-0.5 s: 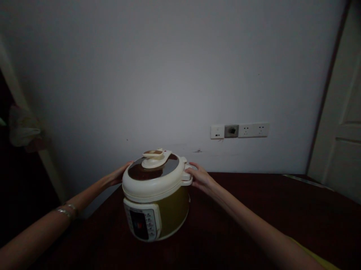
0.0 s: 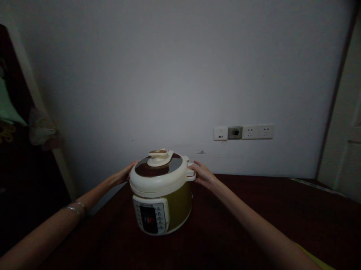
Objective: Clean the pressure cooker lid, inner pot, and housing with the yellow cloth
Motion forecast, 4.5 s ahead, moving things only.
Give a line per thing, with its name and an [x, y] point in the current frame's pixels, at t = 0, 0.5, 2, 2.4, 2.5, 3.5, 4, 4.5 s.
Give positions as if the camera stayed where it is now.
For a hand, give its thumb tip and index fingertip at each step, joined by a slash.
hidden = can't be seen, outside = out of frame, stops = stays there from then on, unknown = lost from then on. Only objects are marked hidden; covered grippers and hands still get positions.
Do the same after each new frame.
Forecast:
right hand: [188, 168]/[193, 161] [212, 176]/[216, 169] [251, 227]/[245, 215] stops

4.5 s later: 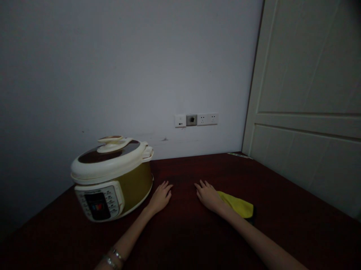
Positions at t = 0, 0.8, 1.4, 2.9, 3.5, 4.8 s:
yellow cloth with dark gray backing: [238, 206] [238, 206] [234, 204] [183, 218] [193, 187] [192, 212]
left hand: [170, 192]/[172, 186] [170, 192]/[172, 186] [170, 192]/[172, 186] [171, 236]/[182, 209] [177, 190]/[177, 197] [168, 211]/[175, 210]
right hand: [198, 191]/[195, 184] [198, 191]/[195, 184] [218, 188]/[216, 183] [190, 212]/[186, 214] [197, 167]/[195, 167] [213, 206]/[208, 207]

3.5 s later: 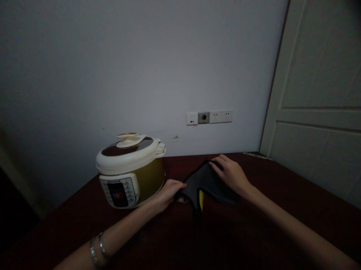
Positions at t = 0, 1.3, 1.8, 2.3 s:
yellow cloth with dark gray backing: [205, 184] [203, 208] [204, 212] [207, 216]
left hand: [189, 186]/[189, 193] [180, 205]/[186, 204] [175, 211]/[184, 209] [182, 215]/[188, 215]
right hand: [210, 165]/[208, 164] [226, 204]/[221, 205] [230, 229]/[220, 222] [224, 211]/[222, 210]

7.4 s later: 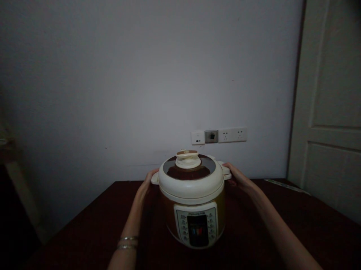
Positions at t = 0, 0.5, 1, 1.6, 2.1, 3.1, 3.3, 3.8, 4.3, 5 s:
right hand: [223, 166]/[224, 175] [223, 165]/[226, 177] [223, 165]/[227, 179] [224, 165]/[229, 179] [223, 164]/[231, 180] [229, 162]/[226, 176] [236, 159]/[227, 169] [237, 158]/[231, 166] [227, 169]/[221, 161] [226, 170]/[221, 161]

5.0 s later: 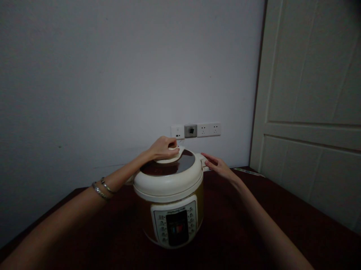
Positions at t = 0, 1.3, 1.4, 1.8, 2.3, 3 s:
left hand: [178, 149]/[174, 150] [164, 129]/[168, 128] [149, 130]/[156, 130] [129, 164]/[133, 163] [135, 168]/[139, 170] [133, 168]/[137, 170]
right hand: [205, 162]/[200, 154] [204, 146]/[199, 143] [196, 141]/[192, 139] [154, 149]/[155, 142] [151, 154]/[158, 150] [153, 150]/[157, 145]

